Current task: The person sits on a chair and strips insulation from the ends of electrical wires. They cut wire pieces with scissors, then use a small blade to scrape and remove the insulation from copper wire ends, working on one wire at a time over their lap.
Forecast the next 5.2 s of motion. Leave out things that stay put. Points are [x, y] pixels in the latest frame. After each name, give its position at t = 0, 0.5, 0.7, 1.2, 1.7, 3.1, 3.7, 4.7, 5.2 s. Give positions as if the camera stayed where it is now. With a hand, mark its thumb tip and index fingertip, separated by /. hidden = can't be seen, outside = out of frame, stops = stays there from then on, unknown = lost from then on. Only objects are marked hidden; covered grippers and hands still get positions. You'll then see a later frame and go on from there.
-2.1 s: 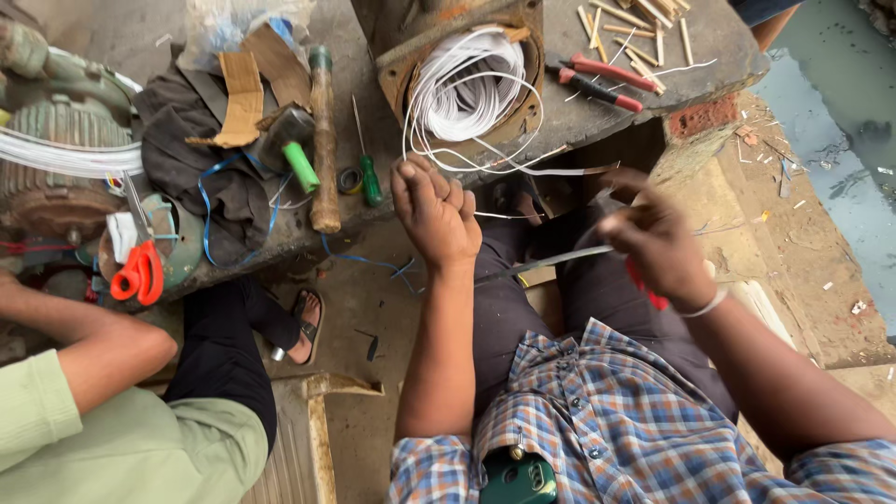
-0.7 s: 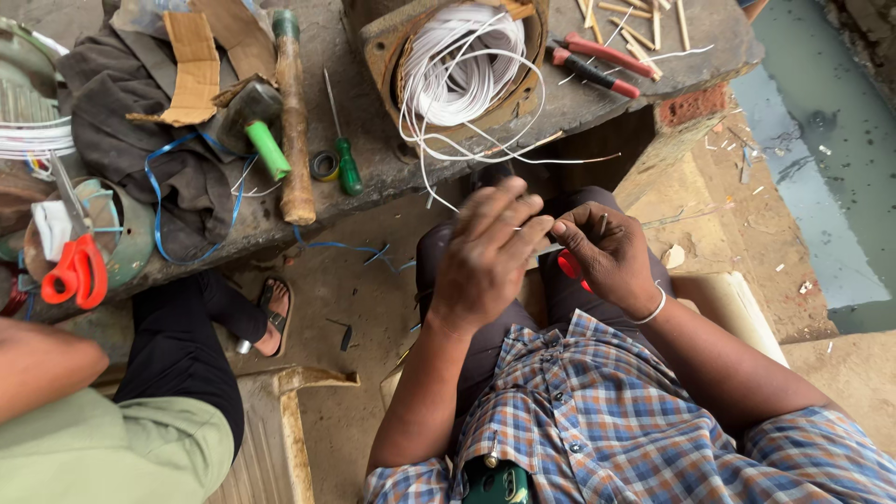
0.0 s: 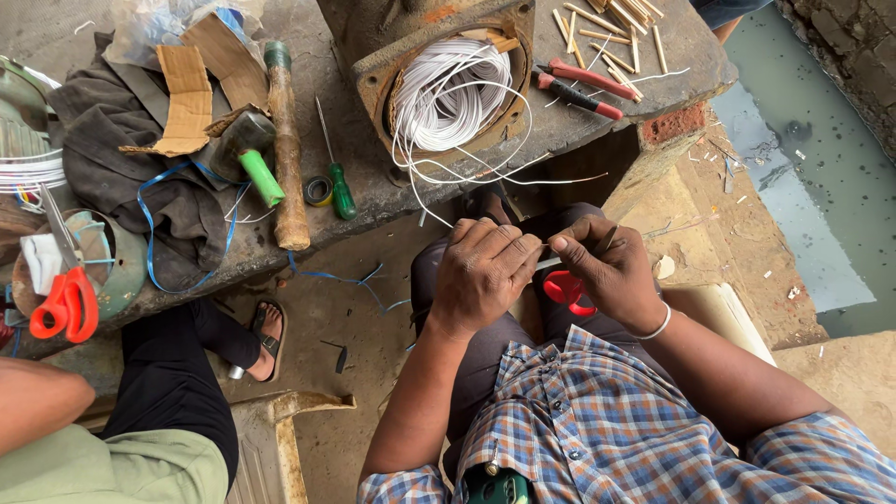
red-handled scissors: [564, 284] [588, 309] [583, 323] [594, 381] [545, 284] [551, 299] [546, 307] [558, 331] [613, 358]
white motor lead wires: [440, 217] [419, 219] [412, 214] [418, 220] [411, 212] [443, 227] [449, 232] [447, 229] [443, 225]
left hand: [534, 250]/[534, 241] [493, 248]/[501, 237] [499, 250]/[510, 237] [503, 250]/[512, 247] [484, 227]/[472, 218] [510, 245]/[518, 229] [516, 250]/[530, 231] [510, 250]/[524, 239] [509, 244]/[519, 224]
right hand: [559, 243]/[563, 254] [579, 246]/[569, 239] [571, 267]/[555, 258] [793, 463]/[734, 480] [530, 225]/[502, 228] [545, 244]/[531, 231] [539, 242]/[535, 248] [543, 316]/[525, 302] [612, 355]/[610, 338]

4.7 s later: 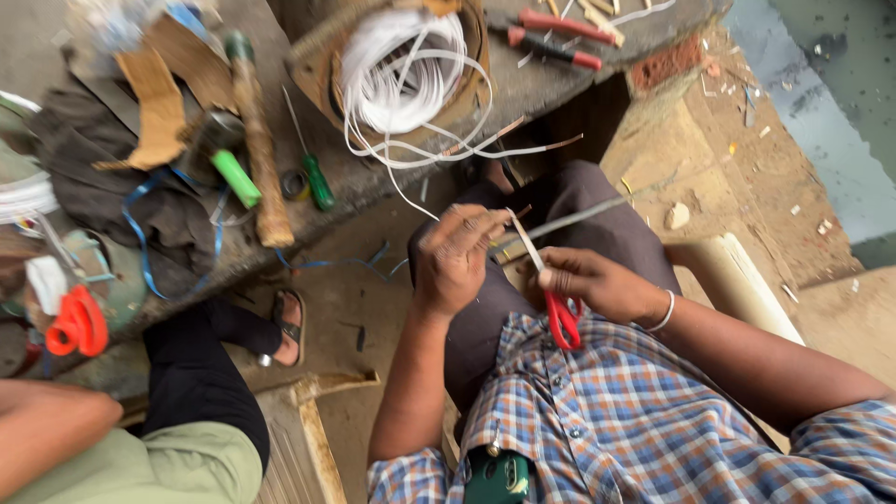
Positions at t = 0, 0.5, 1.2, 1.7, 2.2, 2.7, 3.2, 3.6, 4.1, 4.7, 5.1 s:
red-handled scissors: [556, 300] [619, 320] [628, 257] [492, 194] [492, 188] [488, 184] [514, 218] [558, 228] [565, 239] [550, 265] [558, 264]
white motor lead wires: [423, 210] [417, 207] [398, 178] [384, 159] [396, 170] [393, 169] [385, 172] [390, 183] [401, 189] stops
left hand: [491, 224]/[503, 212] [487, 218]/[494, 197] [469, 199]/[472, 162] [465, 176]/[447, 140] [478, 177]/[474, 158] [466, 176]/[466, 160] [449, 183]/[446, 158] [476, 192]/[476, 170] [479, 203]/[491, 169] [485, 191]/[483, 161] [484, 194]/[484, 166]
right hand: [538, 286]/[521, 273] [617, 318]/[614, 300] [637, 290]/[620, 256] [490, 240]/[516, 167] [491, 241]/[515, 174] [498, 222]/[506, 172] [518, 265]/[510, 233] [557, 270]/[555, 237] [575, 281]/[566, 260] [602, 269]/[546, 310] [611, 269]/[567, 303]

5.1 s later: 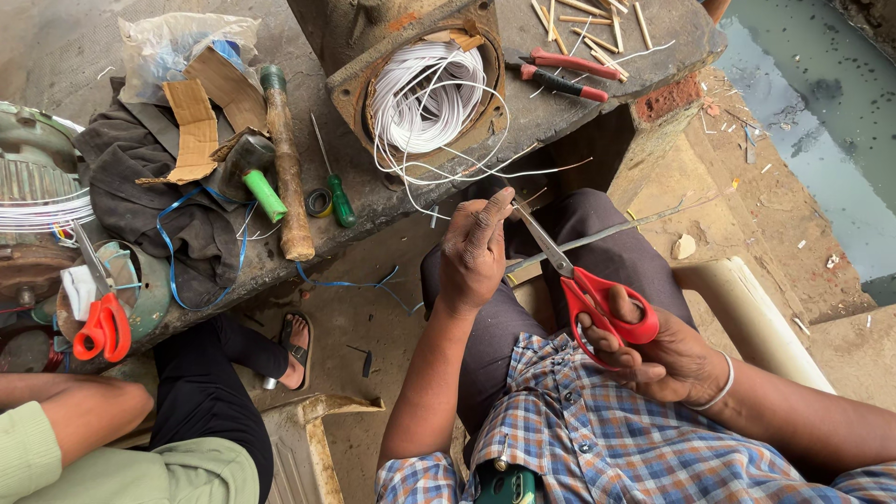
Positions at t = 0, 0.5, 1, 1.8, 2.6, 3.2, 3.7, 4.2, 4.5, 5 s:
red-handled scissors: [577, 283] [590, 277] [529, 223] [528, 210] [655, 342] [665, 337] [589, 74] [544, 62] stops
white motor lead wires: [431, 213] [416, 212] [408, 203] [401, 194] [407, 209] stops
grey cable with coloured cores: [581, 242] [581, 242] [581, 242] [581, 242] [581, 242] [587, 229] [534, 244] [505, 253] [490, 258] [456, 293]
left hand: [505, 214]/[508, 187] [497, 211]/[496, 192] [469, 216]/[464, 193] [460, 207]/[457, 192] [497, 231]/[496, 212] [530, 268]/[530, 254] [471, 284]/[462, 281] [437, 277]/[430, 282] [388, 290]/[386, 290] [521, 300]/[507, 251]
right hand: [629, 287]/[586, 322] [599, 327]/[579, 294] [533, 238]/[551, 215] [544, 231]/[548, 203] [688, 364]/[686, 345] [692, 371]/[658, 335] [595, 101]/[601, 76] [558, 291]/[534, 279] [609, 188]/[598, 201] [535, 316]/[527, 310]

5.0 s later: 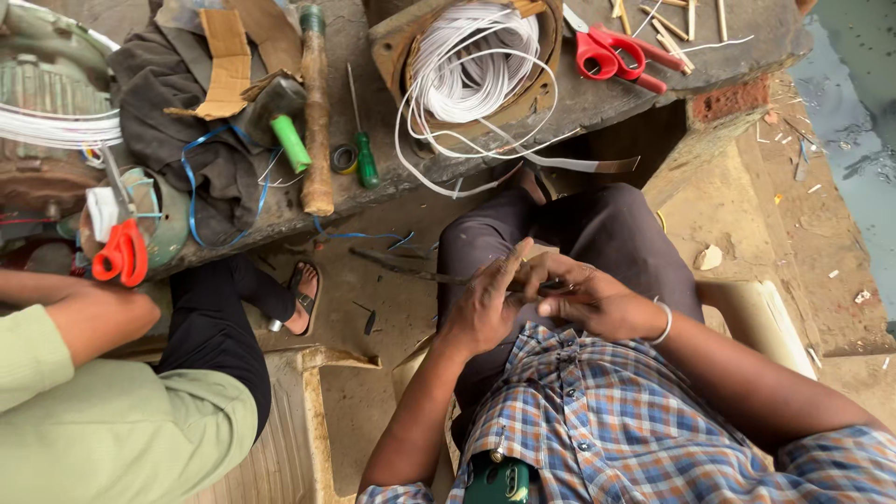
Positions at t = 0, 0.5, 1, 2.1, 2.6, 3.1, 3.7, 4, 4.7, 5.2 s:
white motor lead wires: [434, 188] [434, 188] [434, 188] [434, 188] [434, 188] [434, 188] [434, 188] [434, 188] [487, 138] [478, 139]
grey cable with coloured cores: [469, 277] [477, 289] [472, 256] [447, 163] [402, 177] [390, 155] [420, 148] [428, 135] [390, 124] [397, 130]
left hand: [533, 291]/[527, 240] [499, 289]/[508, 276] [485, 274]/[488, 271] [470, 140]/[472, 139] [422, 150]/[395, 129] [374, 106]/[367, 94] [442, 127]/[437, 121] [455, 122]/[437, 112] [423, 82]/[399, 107] [426, 94]/[411, 113]
right hand: [545, 311]/[538, 303] [751, 165]/[722, 194] [572, 228]/[550, 238] [500, 175]/[508, 125] [495, 164]/[484, 112] [472, 193]/[448, 145] [469, 196]/[459, 160] [469, 198]/[461, 170] [495, 168]/[476, 125] [473, 128]/[488, 130]

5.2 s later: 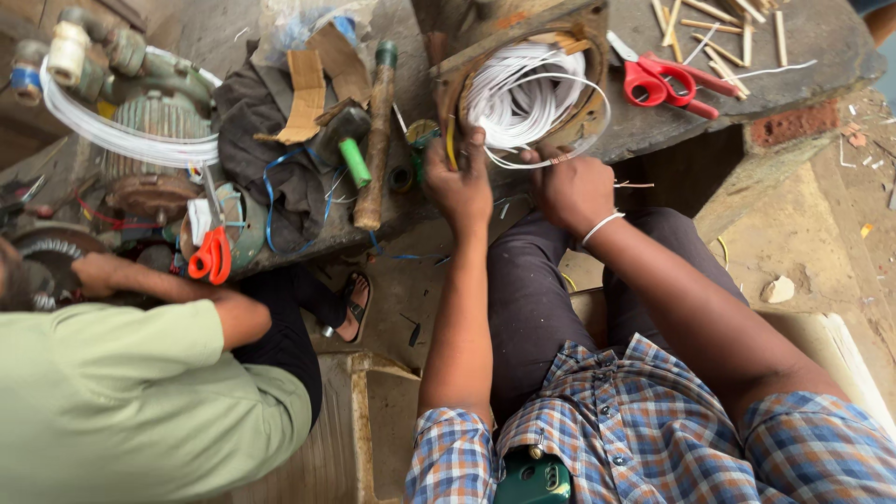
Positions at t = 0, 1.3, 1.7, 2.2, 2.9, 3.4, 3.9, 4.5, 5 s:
white motor lead wires: [526, 164] [571, 185] [586, 192] [586, 189] [575, 191] [560, 185] [539, 204] [516, 187] [486, 167]
grey cable with coloured cores: [452, 154] [514, 166] [515, 173] [512, 175] [503, 178] [435, 224] [412, 244] [432, 256] [433, 221]
left hand: [480, 122]/[466, 140] [530, 135]/[540, 144] [531, 138]/[539, 149] [529, 145]/[538, 152] [524, 149]/[535, 159] [461, 234]/[442, 215] [427, 248]/[431, 240] [453, 256]/[453, 239] [452, 220]/[456, 211]
right hand: [523, 153]/[538, 154] [585, 203]/[576, 224] [695, 229]/[681, 233] [635, 228]/[631, 229] [639, 251]/[640, 246] [615, 231]/[614, 225] [531, 301]/[535, 275] [497, 258]/[490, 244] [474, 212]/[466, 197]

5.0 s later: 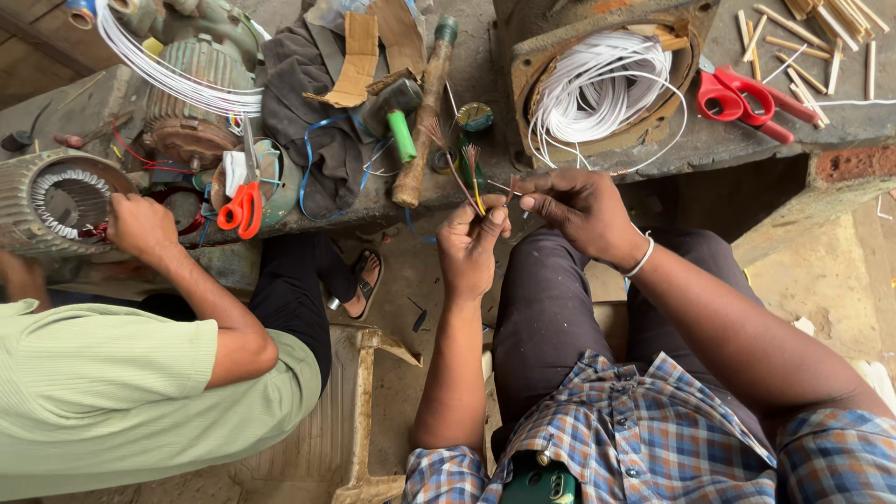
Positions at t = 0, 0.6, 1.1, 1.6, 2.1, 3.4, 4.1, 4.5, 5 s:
white motor lead wires: [539, 161] [551, 166] [551, 164] [564, 177] [559, 168] [564, 175] [569, 180] stops
grey cable with coloured cores: [479, 209] [481, 213] [490, 226] [485, 232] [481, 230] [481, 257] [481, 262] [487, 264] [490, 256]
left hand: [500, 210]/[504, 201] [502, 212]/[508, 210] [513, 221]/[508, 218] [507, 220]/[505, 221] [501, 222]/[503, 223] [506, 249]/[504, 246] [500, 247]/[498, 250] [503, 252]/[503, 251] [506, 247]/[509, 254]
right hand: [526, 205]/[518, 189] [529, 217]/[517, 205] [519, 212]/[517, 211] [533, 233]/[505, 206] [536, 231]/[530, 215] [530, 254]/[546, 255] [524, 239]/[515, 220] [526, 263]/[520, 245] [533, 257]/[513, 241]

